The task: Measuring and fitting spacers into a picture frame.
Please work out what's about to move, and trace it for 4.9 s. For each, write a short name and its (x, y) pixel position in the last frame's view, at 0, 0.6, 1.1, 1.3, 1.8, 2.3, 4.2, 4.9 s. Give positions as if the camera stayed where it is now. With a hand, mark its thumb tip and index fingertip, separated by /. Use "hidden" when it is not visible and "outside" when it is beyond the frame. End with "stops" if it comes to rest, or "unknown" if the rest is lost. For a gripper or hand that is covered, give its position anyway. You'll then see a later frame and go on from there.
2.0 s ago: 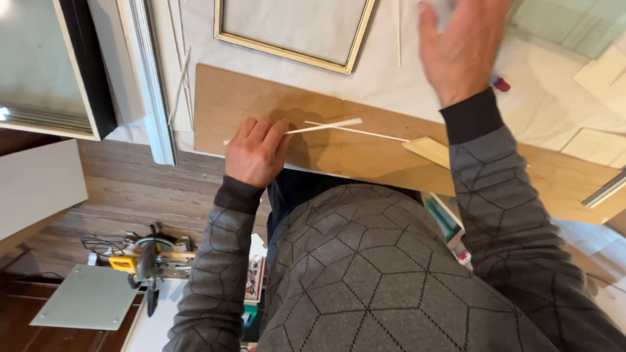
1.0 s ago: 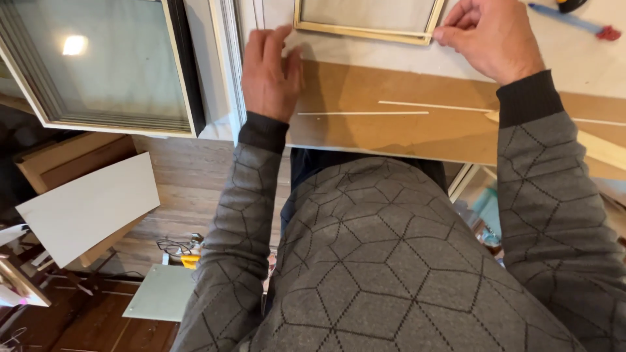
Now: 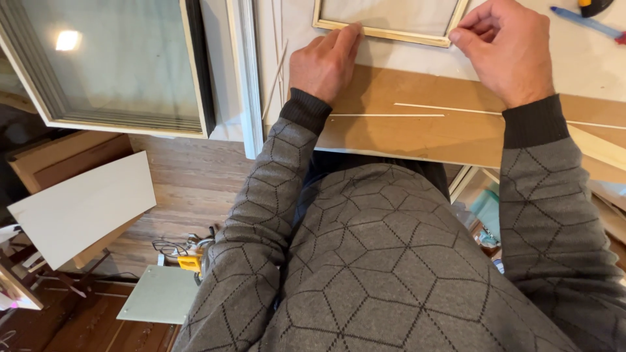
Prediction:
thin white spacer strip: (389, 32) (407, 33) (402, 34) (401, 34) (411, 36) (429, 41) (417, 26) (455, 27)
blue pen with red end: (590, 23) (590, 23) hidden hidden hidden hidden hidden (549, 81)
left hand: (357, 36)/(355, 29) (400, 49)/(401, 38) (420, 52)/(433, 38) (422, 52)/(435, 39) (424, 53)/(436, 43) (425, 69)/(425, 66) (445, 44)/(452, 36) (499, 83)/(516, 60)
right hand: (459, 33)/(466, 27) (468, 38)/(472, 35) (470, 40)/(476, 32) (471, 42)/(475, 33) (495, 38)/(501, 39) (503, 55)/(511, 56) (620, 53)/(624, 57) (567, 86)/(569, 83)

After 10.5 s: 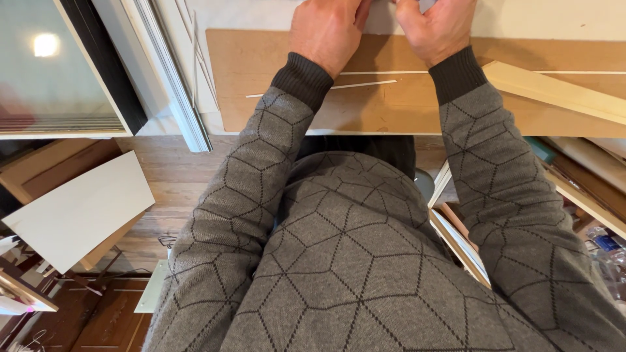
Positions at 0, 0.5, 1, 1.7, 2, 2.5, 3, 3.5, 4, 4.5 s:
thin white spacer strip: hidden outside (381, 23) (367, 62) (360, 85) (400, 124) (401, 118) (401, 114) (388, 112) (374, 110)
flat wooden slat with mitred ends: (562, 93) (562, 93) (562, 93) (562, 93) (562, 93) (562, 93) (574, 107) (552, 94) (480, 110) (465, 110)
left hand: (367, 2)/(360, 2) outside (367, 0)/(358, 0) (351, 79)/(341, 79) (356, 81)/(359, 85) (313, 128)/(307, 129) (336, 123)/(334, 120) (340, 110)/(335, 112) (336, 109)/(330, 110) (334, 109)/(330, 108)

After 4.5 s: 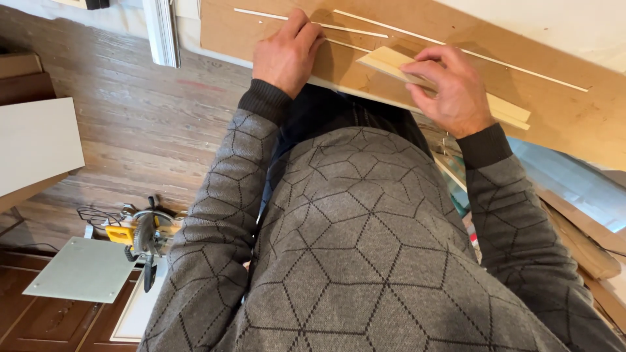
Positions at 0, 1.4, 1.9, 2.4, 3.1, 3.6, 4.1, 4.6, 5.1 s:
thin white spacer strip: (364, 50) (345, 41) (360, 44) (361, 43) (329, 39) stops
flat wooden slat with mitred ends: (445, 85) (436, 91) (432, 79) stops
left hand: (322, 38)/(317, 35) (340, 77)/(353, 58) (367, 81)/(380, 50) (364, 80)/(379, 50) (359, 79)/(373, 61) (360, 78)/(370, 60) (359, 79)/(370, 58) (358, 77)/(366, 58) (358, 75)/(367, 53)
right hand: (411, 86)/(408, 71) (392, 89)/(398, 53) (409, 90)/(420, 66) (412, 89)/(428, 67) (423, 90)/(439, 70) stops

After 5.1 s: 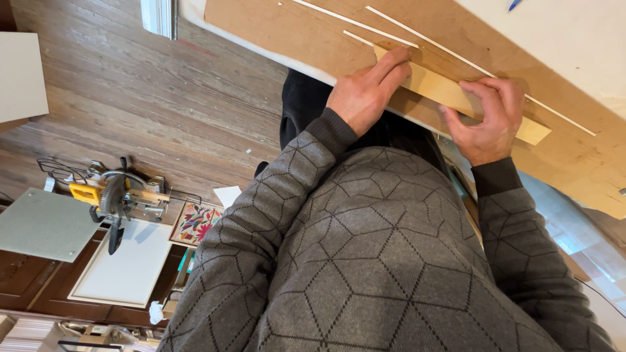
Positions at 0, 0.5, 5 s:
right hand: (447, 110)/(465, 93) (449, 110)/(467, 92) (406, 162)/(418, 137)

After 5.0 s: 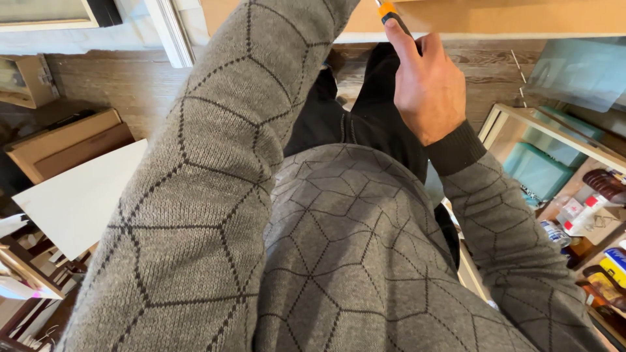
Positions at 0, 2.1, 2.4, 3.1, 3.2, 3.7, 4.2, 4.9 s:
black and orange utility knife: (393, 20) (375, 5) (374, 8) outside outside outside stops
right hand: (404, 64)/(392, 22) (390, 56)/(379, 12) (393, 64)/(383, 20) outside outside outside outside outside

